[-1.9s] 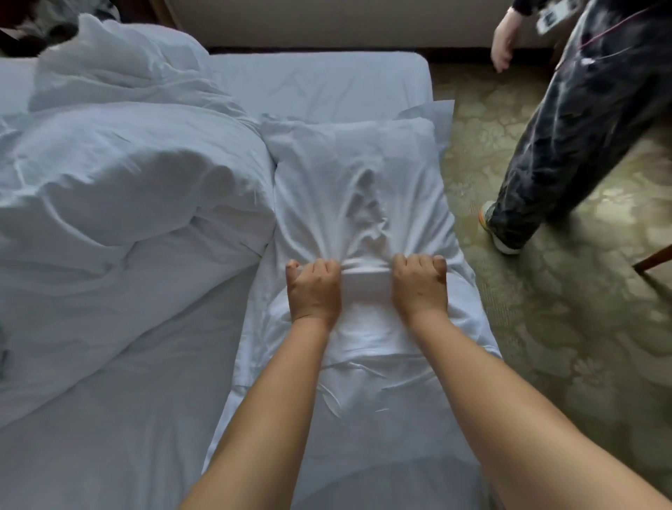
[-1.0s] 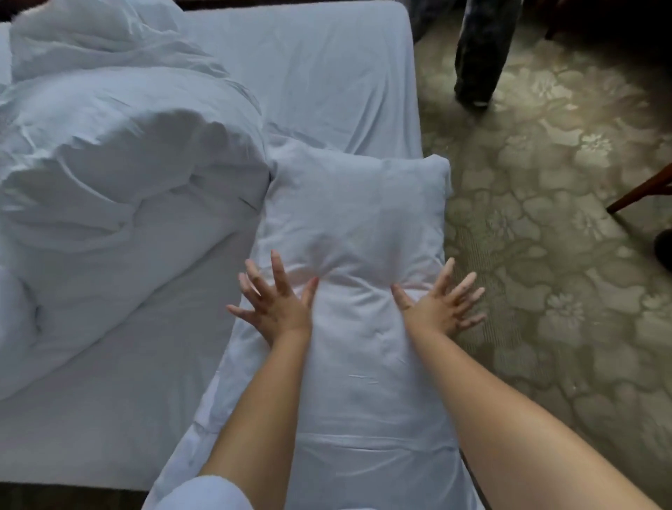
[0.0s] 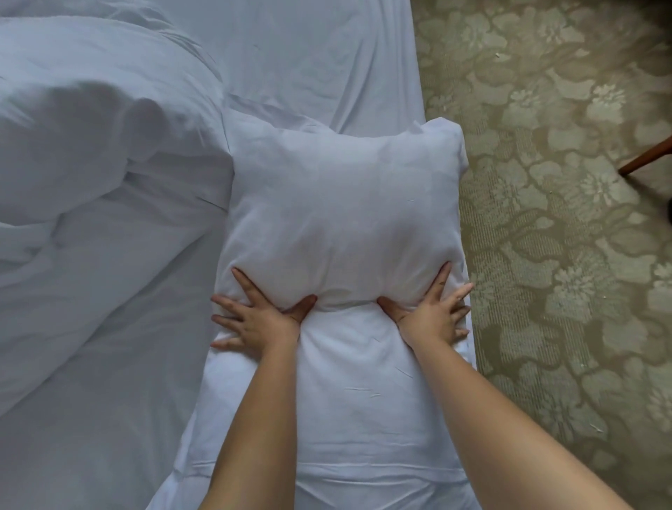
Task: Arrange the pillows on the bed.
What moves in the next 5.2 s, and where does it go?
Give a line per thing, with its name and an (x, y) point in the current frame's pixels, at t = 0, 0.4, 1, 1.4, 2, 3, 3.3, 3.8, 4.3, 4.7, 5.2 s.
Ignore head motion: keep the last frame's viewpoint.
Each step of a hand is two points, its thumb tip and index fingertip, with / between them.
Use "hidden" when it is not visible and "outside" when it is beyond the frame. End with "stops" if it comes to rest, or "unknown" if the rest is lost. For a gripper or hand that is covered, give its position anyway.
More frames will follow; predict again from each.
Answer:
white pillow: (344, 315) (344, 311) (341, 310) (340, 313) (348, 363) outside outside outside outside outside outside
left hand: (319, 290)/(230, 271) (316, 289)/(232, 267) (313, 289)/(231, 263) (314, 289)/(230, 262) (320, 292)/(222, 253) outside unknown
right hand: (375, 297)/(449, 262) (374, 294)/(447, 265) (377, 292)/(455, 268) (380, 291)/(458, 268) (399, 276)/(486, 259) outside unknown

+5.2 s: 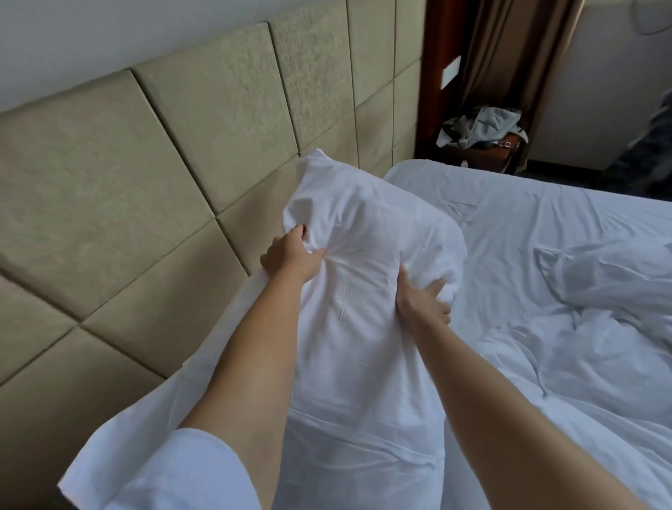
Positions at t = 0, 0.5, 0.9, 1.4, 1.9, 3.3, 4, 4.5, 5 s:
white pillow: (346, 331) (340, 288) (340, 303) (375, 306) (406, 337) (446, 363) (391, 289) (322, 251) (326, 248)
left hand: (321, 247)/(306, 240) (326, 227)/(313, 201) (307, 248)/(318, 248) (343, 258)/(366, 262) (370, 289)/(381, 282) (396, 313)/(362, 306) (393, 209)/(376, 216) (305, 215)/(291, 211) (300, 165)/(297, 177)
right hand: (404, 262)/(445, 279) (361, 242)/(361, 253) (361, 232)/(353, 247) (378, 254)/(391, 226) (398, 280)/(405, 270) (414, 325)/(449, 307) (401, 251)/(431, 235) (333, 251)/(349, 229) (330, 246)/(344, 224)

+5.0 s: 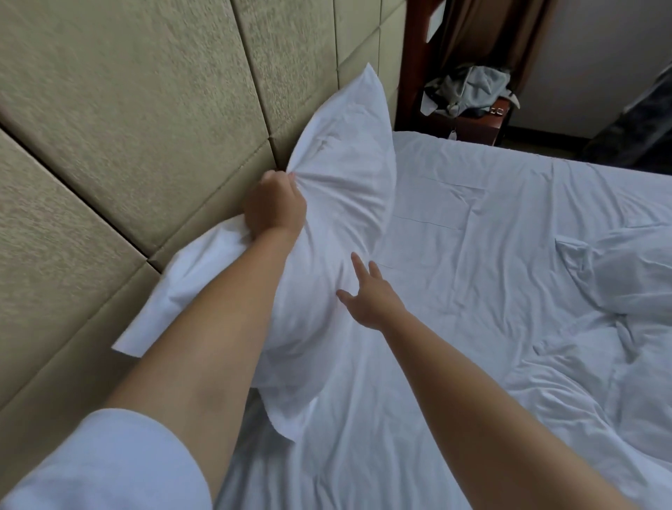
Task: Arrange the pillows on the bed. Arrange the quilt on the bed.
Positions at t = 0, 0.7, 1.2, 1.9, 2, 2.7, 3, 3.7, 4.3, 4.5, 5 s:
white pillow: (310, 258) (298, 273) (294, 270) (319, 276) stops
white quilt: (609, 347) (609, 347) (609, 347) (609, 347) (609, 347) (609, 347) outside outside outside hidden hidden
left hand: (285, 170)/(280, 186) (279, 269)/(273, 241) (288, 322)/(289, 294) outside outside outside outside outside outside outside outside
right hand: (338, 289)/(354, 251) (322, 317)/(333, 279) (344, 362)/(356, 314) outside outside outside outside outside outside unknown

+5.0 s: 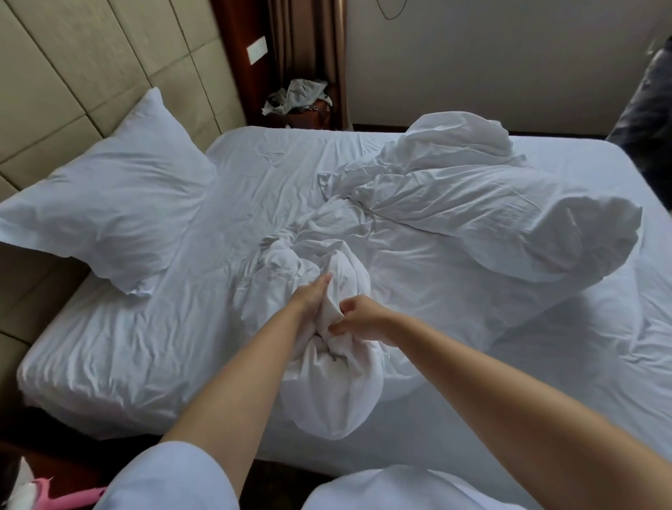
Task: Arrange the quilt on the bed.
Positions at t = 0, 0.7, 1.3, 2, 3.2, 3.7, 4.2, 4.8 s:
white quilt: (415, 242) (403, 244) (384, 249) (366, 254) (375, 264) (373, 263) (380, 269) (513, 282)
left hand: (333, 271)/(326, 286) (326, 314)/(318, 306) (308, 292)/(307, 301) (351, 350)/(364, 341) (348, 275)/(350, 273) (325, 292)/(330, 292) (335, 304)/(340, 302) (507, 290)/(503, 282)
right hand: (333, 331)/(344, 323) (370, 290)/(377, 288) (311, 332)/(317, 332) (377, 282)/(392, 274) (359, 292)/(374, 296) (335, 304)/(358, 319) (380, 335)/(391, 341) (608, 320)/(588, 321)

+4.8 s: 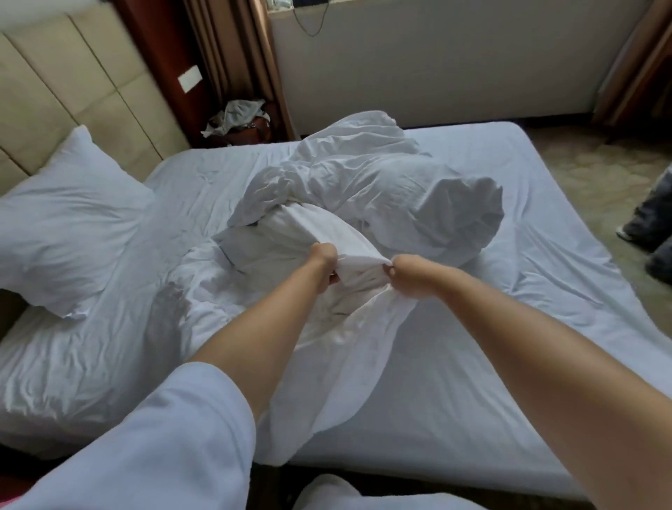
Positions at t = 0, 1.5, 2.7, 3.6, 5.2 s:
white quilt: (331, 247) (317, 222) (410, 232) (367, 213) (358, 201)
left hand: (328, 254)/(336, 249) (297, 212)/(286, 231) (433, 215)/(417, 214) (362, 183)/(369, 178) (303, 37)/(303, 37)
right hand: (392, 265)/(391, 269) (305, 242)/(319, 211) (487, 247)/(486, 245) (403, 214)/(411, 186) (409, 74)/(404, 74)

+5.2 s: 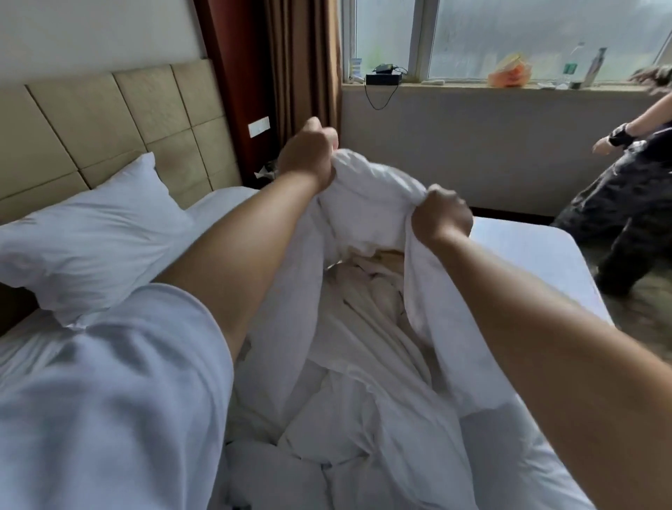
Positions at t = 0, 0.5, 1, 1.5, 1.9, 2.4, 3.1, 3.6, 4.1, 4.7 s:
white quilt: (352, 321) (339, 319) (361, 300) (430, 294) (411, 300) (404, 300) (378, 324) (383, 310) (390, 325) (400, 315)
left hand: (328, 151)/(331, 149) (298, 300)/(293, 308) (405, 209)/(408, 207) (541, 299)/(556, 309) (455, 267)/(454, 268) (454, 306)/(456, 266) (415, 330)/(421, 302) (454, 329)/(454, 294) (430, 376)/(421, 360) (435, 344)/(431, 326)
right hand: (435, 204)/(431, 199) (326, 312)/(340, 262) (393, 242)/(393, 253) (495, 311)/(494, 319) (495, 303)/(495, 317) (507, 282)/(522, 296) (469, 363)/(445, 333) (538, 287)/(542, 260) (500, 420)/(493, 404) (521, 363)/(510, 353)

